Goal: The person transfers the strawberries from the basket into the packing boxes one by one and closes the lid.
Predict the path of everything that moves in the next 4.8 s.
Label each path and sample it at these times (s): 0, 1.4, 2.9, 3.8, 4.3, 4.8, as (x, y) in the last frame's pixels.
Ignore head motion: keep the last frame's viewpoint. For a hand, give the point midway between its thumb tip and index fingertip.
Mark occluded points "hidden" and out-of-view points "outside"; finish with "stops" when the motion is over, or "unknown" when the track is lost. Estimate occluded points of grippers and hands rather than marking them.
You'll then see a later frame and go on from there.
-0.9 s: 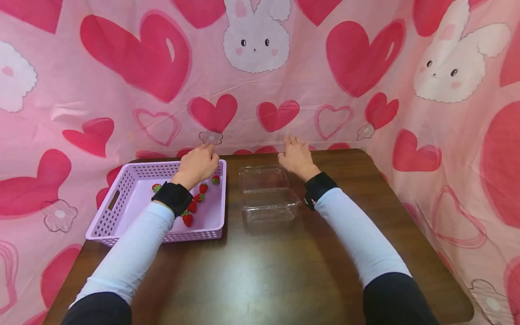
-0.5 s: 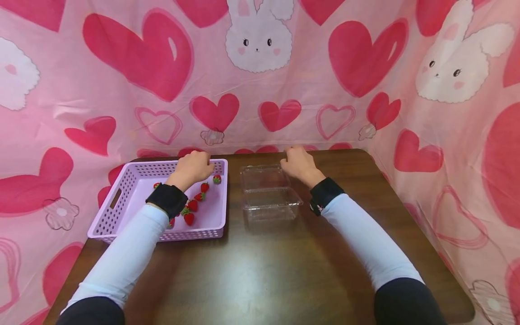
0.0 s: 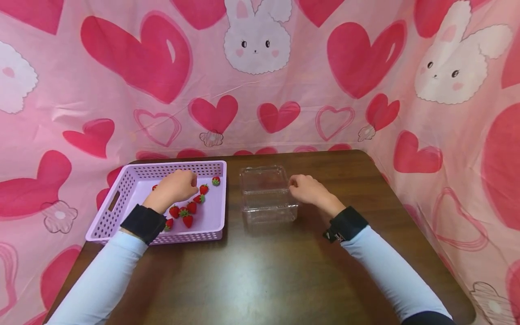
red strawberry: (188, 219) (188, 219) (190, 221) (197, 212) (200, 208) (203, 203)
left hand: (193, 192) (187, 218) (188, 223) (195, 216) (198, 211) (203, 205)
right hand: (290, 187) (298, 214) (297, 217) (297, 213) stops

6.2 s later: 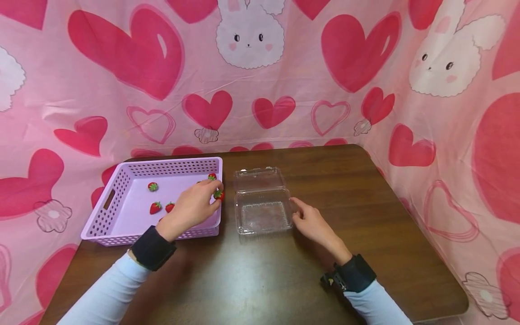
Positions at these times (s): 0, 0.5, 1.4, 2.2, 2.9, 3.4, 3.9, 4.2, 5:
red strawberry: (219, 195) (233, 197) (246, 199) hidden hidden hidden hidden hidden hidden
left hand: (220, 197) (235, 198) (246, 203) (251, 207) stops

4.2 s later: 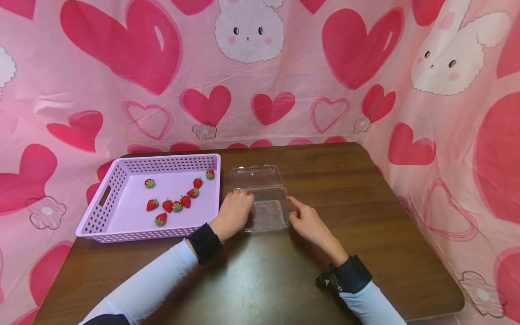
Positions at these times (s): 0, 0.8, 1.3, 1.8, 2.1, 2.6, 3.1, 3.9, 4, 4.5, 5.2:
left hand: (246, 204) (249, 206) (240, 198) (234, 194) (229, 190) (217, 182) (205, 179) (198, 184) (197, 186) (194, 192) (189, 193)

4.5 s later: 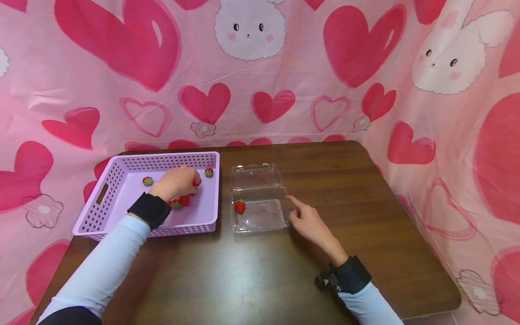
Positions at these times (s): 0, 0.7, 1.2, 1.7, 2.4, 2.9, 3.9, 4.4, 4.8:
red strawberry: (193, 190) (194, 190) (196, 189) (196, 189) (196, 187) (198, 183) (211, 184) (222, 187) (229, 192)
left hand: (193, 191) (188, 192) (192, 192) (191, 193) (193, 191) (196, 189) (211, 182) (223, 183) (231, 189)

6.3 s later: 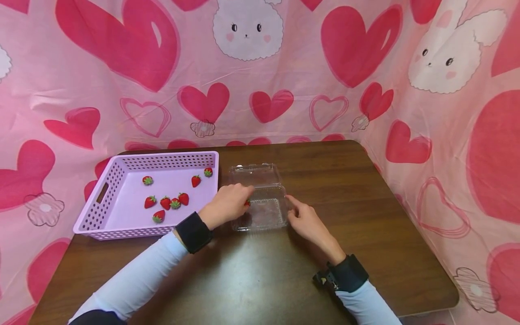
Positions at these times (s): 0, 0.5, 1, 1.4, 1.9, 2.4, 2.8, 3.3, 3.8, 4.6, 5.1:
left hand: (250, 204) (253, 206) (253, 205) (254, 204) (252, 206) (249, 206) (249, 204) (248, 194) (244, 188) (234, 174) (224, 167)

